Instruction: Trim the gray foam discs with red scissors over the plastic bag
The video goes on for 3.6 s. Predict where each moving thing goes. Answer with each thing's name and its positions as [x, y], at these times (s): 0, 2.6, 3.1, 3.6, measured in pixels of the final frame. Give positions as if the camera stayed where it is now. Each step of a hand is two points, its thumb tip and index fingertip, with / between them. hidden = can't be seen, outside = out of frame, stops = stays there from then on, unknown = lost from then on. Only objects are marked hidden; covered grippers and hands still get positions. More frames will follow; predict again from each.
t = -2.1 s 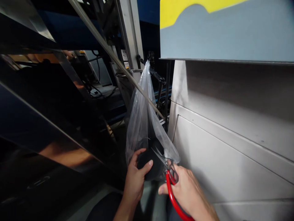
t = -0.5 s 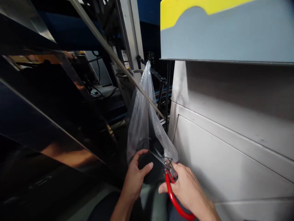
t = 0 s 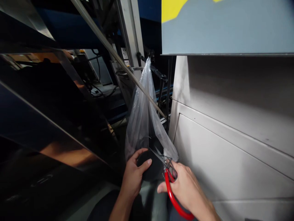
red-handled scissors: [167, 169] hidden [178, 190] [178, 181]
gray foam disc: [149, 164] [148, 196] [153, 186] [156, 176]
left hand: [153, 159]/[147, 151] [152, 192]/[141, 167] [159, 183]/[143, 165] [162, 171]/[149, 159]

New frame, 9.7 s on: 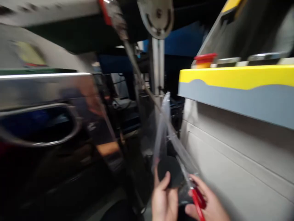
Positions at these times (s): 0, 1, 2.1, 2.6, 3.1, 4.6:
gray foam disc: [170, 172] [174, 172] [174, 175] [173, 175] [173, 177] [174, 179]
left hand: [172, 172]/[161, 160] [181, 171]/[174, 164] [179, 173]/[168, 160] [177, 175]/[169, 161] [177, 170]/[170, 161] [179, 173]/[170, 163]

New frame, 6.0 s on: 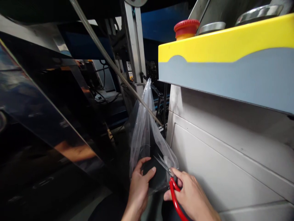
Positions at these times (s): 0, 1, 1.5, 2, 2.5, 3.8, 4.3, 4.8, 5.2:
right hand: [168, 195]/[171, 168] [167, 198]/[170, 169] [165, 197]/[169, 170] [164, 197]/[169, 169] [166, 198]/[167, 174] [162, 195]/[166, 174] [163, 193]/[167, 174] [163, 191]/[167, 171] [163, 191]/[168, 168]

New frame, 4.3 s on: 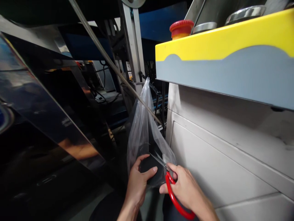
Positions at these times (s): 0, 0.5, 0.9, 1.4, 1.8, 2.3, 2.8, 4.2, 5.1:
red-handled scissors: [169, 171] [169, 171] [169, 170] [168, 171] [169, 172] [168, 171] [168, 171] [171, 169] [183, 157]
gray foam disc: [151, 170] [152, 169] [152, 170] [152, 169] [151, 169] [151, 169] [151, 169] [149, 171] [149, 183]
left hand: [157, 166]/[149, 155] [156, 163]/[150, 154] [156, 164]/[150, 156] [154, 163]/[148, 156] [154, 163]/[147, 155] [153, 163]/[149, 155] [154, 163]/[148, 158] [152, 161]/[147, 161] [150, 170]/[147, 167]
right hand: [162, 188]/[166, 171] [163, 187]/[167, 168] [162, 186]/[167, 165] [160, 192]/[169, 160] [162, 188]/[167, 166] [160, 192]/[167, 163] [161, 189]/[166, 163] [167, 177]/[165, 172] [170, 160]/[172, 161]

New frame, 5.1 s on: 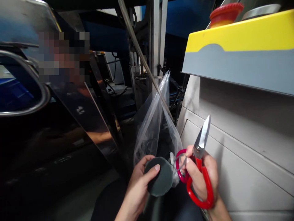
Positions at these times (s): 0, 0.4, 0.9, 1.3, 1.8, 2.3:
red-handled scissors: [198, 156] [169, 151] [166, 157] [175, 160] [190, 164] [182, 166]
gray foam disc: [158, 176] [152, 176] [151, 174] [164, 179] [168, 180] [159, 185]
left hand: [160, 164]/[157, 161] [152, 162]/[147, 151] [160, 170]/[159, 158] [169, 174]/[160, 163] [160, 172]/[162, 158] [134, 198]/[152, 160]
right hand: [184, 157]/[185, 159] [170, 156]/[164, 146] [161, 162]/[163, 152] unknown

